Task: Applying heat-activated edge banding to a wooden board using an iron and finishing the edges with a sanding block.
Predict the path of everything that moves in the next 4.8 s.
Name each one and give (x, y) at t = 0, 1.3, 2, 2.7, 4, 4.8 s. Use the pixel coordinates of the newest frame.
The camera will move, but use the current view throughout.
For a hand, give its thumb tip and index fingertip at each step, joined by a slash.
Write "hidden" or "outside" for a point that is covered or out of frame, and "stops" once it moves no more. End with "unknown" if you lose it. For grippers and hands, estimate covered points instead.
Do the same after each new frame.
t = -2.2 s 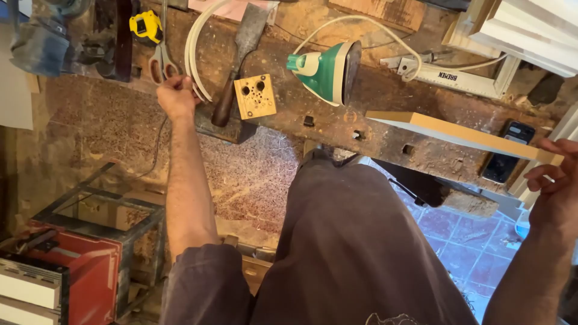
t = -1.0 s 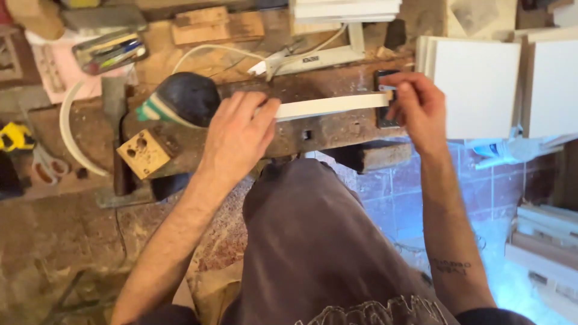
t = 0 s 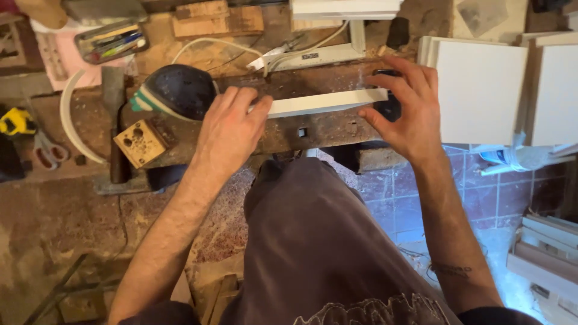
green and white clothes iron: (176, 92) (176, 92) (182, 85) (222, 108) (318, 91) (313, 94)
white square board: (316, 110) (292, 113) (293, 111) (310, 111) hidden hidden
white edge banding strip: (316, 102) (295, 104) (302, 104) (311, 106) hidden hidden
left hand: (259, 117)/(266, 97) (128, 105)/(114, 75) (184, 103)/(159, 77) (257, 127)/(246, 92) (370, 108)/(371, 79) (368, 113)/(373, 79)
right hand: (356, 113)/(369, 79) (304, 107)/(300, 104) (310, 105)/(308, 103) (321, 114)/(318, 105) (406, 141)/(413, 132) (410, 142)/(406, 128)

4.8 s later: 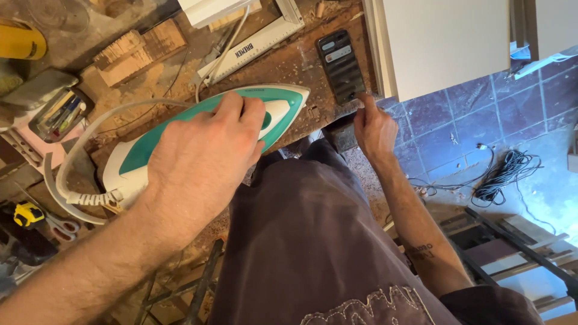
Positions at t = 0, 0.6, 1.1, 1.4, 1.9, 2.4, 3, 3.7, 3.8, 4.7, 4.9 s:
green and white clothes iron: (208, 134) (153, 165) (110, 190) (119, 190) (223, 137) (258, 124) (236, 125) (235, 126) (233, 125) (170, 158) (134, 183)
white square board: hidden (272, 114) (242, 129) (248, 128) hidden hidden hidden hidden hidden (290, 105) (258, 122)
white edge banding strip: hidden (273, 110) (244, 125) (250, 124) hidden hidden hidden hidden hidden (291, 102) (260, 119)
left hand: (259, 147)/(243, 113) (205, 172)/(179, 147) (161, 192)/(135, 172) (173, 194)/(144, 172) (274, 144)/(258, 110) (299, 137)/(281, 98) (300, 132)/(288, 72) (279, 114)/(280, 98) (293, 128)/(283, 89) (233, 157)/(224, 116) (195, 183)/(165, 151)
right hand: (369, 113)/(360, 99) (364, 114)/(361, 95) (287, 120)/(286, 82) (280, 122)/(280, 91) (294, 117)/(292, 92) (309, 123)/(309, 94) (296, 110)/(289, 102) (294, 109)/(290, 103) (294, 108)/(289, 102) (291, 102)/(290, 95) (286, 104)/(287, 96)

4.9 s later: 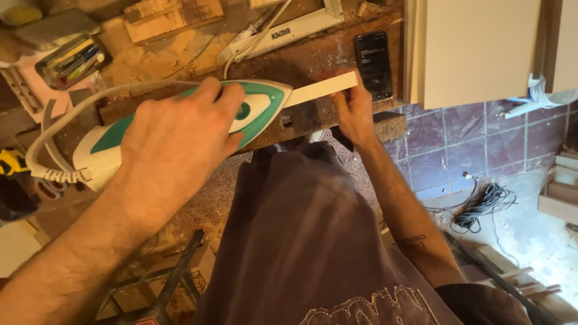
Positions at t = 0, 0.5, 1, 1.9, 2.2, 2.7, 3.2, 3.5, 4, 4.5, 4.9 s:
green and white clothes iron: (188, 126) (232, 104) (268, 87) (152, 136) (199, 114) (286, 73) (152, 141) (140, 145) (126, 107) (121, 121) (129, 119)
white square board: (312, 94) (335, 87) (190, 133) (273, 105) (308, 92) (208, 122) (285, 99) (281, 100) (282, 100) (287, 95) (297, 100)
white edge banding strip: (314, 91) (336, 84) (186, 133) (277, 101) (312, 89) (203, 124) (288, 96) (281, 93) (283, 94) (292, 92) (298, 98)
left hand: (243, 142)/(224, 101) (286, 100)/(294, 78) (328, 84)/(342, 69) (176, 139)/(191, 116) (234, 109)/(251, 91) (351, 91)/(345, 82) (165, 139)/(190, 109) (140, 155)/(117, 109) (104, 122)/(81, 106) (95, 148)/(79, 126) (120, 165)/(76, 144)
right hand: (332, 86)/(331, 79) (324, 95)/(330, 70) (377, 121)/(375, 102) (310, 98)/(323, 71) (318, 95)/(323, 78) (333, 94)/(336, 88) (326, 89)/(327, 81) (330, 87)/(331, 82) (322, 101)/(335, 70) (328, 100)/(336, 76) (392, 108)/(394, 96)

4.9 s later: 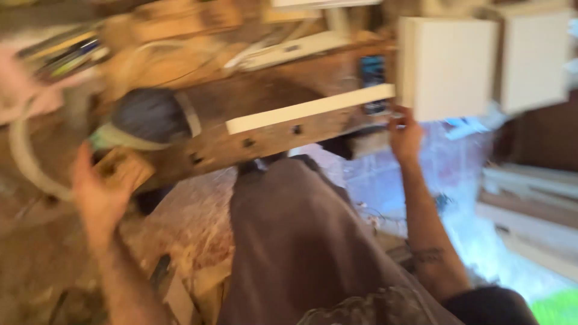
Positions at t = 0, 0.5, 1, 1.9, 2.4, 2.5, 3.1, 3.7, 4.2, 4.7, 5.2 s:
white square board: (312, 109) (295, 117) (295, 117) (302, 110) (307, 111) (323, 109) (257, 123) (310, 111) (270, 127) (267, 142) (306, 117)
white edge banding strip: (312, 108) (294, 116) (294, 116) (301, 108) (308, 115) (324, 112) (250, 132) (311, 114) (264, 132) (262, 147) (305, 116)
wooden sanding block with holes: (125, 170) (150, 177) (104, 226) (238, 138) (292, 117) (331, 105) (406, 89) (341, 108) (395, 103) (381, 118) (262, 178)
left hand: (139, 167)/(88, 143) (177, 180)/(125, 162) (91, 234)/(66, 213) (264, 169)/(234, 87) (304, 148)/(296, 69) (335, 141)/(338, 59) (402, 117)/(419, 44) (343, 141)/(346, 63) (393, 123)/(406, 57) (370, 126)/(383, 77) (278, 206)/(250, 136)
right hand: (394, 119)/(395, 109) (394, 115)/(391, 97) (391, 111)/(393, 93) (365, 104)/(378, 68) (359, 93)/(354, 88) (367, 91)/(354, 86) (350, 86)/(356, 91) (359, 93)/(355, 88) (359, 89)/(355, 86) (365, 100)/(368, 102) (359, 98)/(362, 88)

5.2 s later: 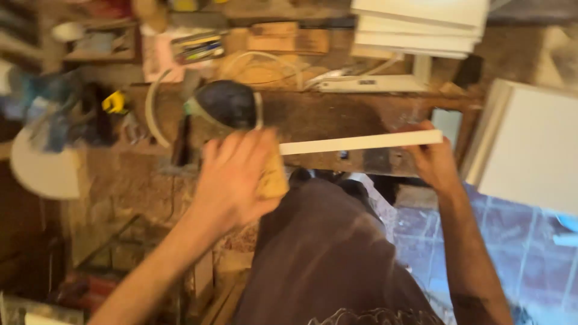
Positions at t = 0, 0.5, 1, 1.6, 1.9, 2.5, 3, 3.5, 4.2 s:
white square board: (352, 144) (317, 150) (326, 147) (357, 143) (364, 142) (385, 144) (369, 145) (368, 148) (401, 207)
white edge banding strip: (352, 144) (312, 151) (324, 149) (356, 144) (366, 144) (386, 145) (369, 144) (367, 146) (473, 155)
wooden sanding block with holes: (269, 170) (401, 156) (423, 154) (267, 160) (315, 155) (369, 163) (254, 194) (212, 137) (202, 141)
left hand: (275, 199)/(270, 132) (402, 173)/(435, 109) (418, 173)/(456, 107) (273, 187)/(264, 121) (322, 174)/(329, 111) (366, 180)/(394, 126) (257, 214)/(243, 172) (205, 142)/(201, 121) (327, 156)/(329, 139)
right hand: (400, 140)/(407, 132) (400, 145)/(404, 137) (403, 147)/(403, 142) (401, 140)/(406, 135) (399, 137)/(402, 131) (395, 147)/(405, 141) (406, 152)/(416, 141) (397, 160)/(406, 155) (486, 238)/(485, 228)

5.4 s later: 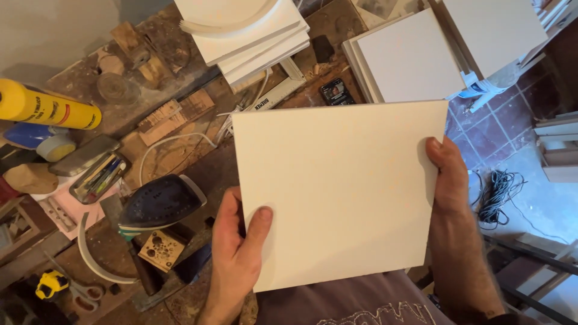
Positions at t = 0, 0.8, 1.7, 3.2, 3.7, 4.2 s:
white square board: (339, 191) (387, 130) (416, 80) (404, 62) stops
left hand: (264, 210)/(263, 194) (319, 148)/(320, 140) (386, 79)/(387, 88) (313, 152)/(316, 153) (296, 165)/(298, 165) (286, 174)/(288, 172)
right hand: (430, 144)/(412, 139) (387, 185)/(374, 186) (434, 123)/(433, 121) (427, 88)/(423, 109) (377, 125)/(382, 117) (337, 131)/(352, 114)

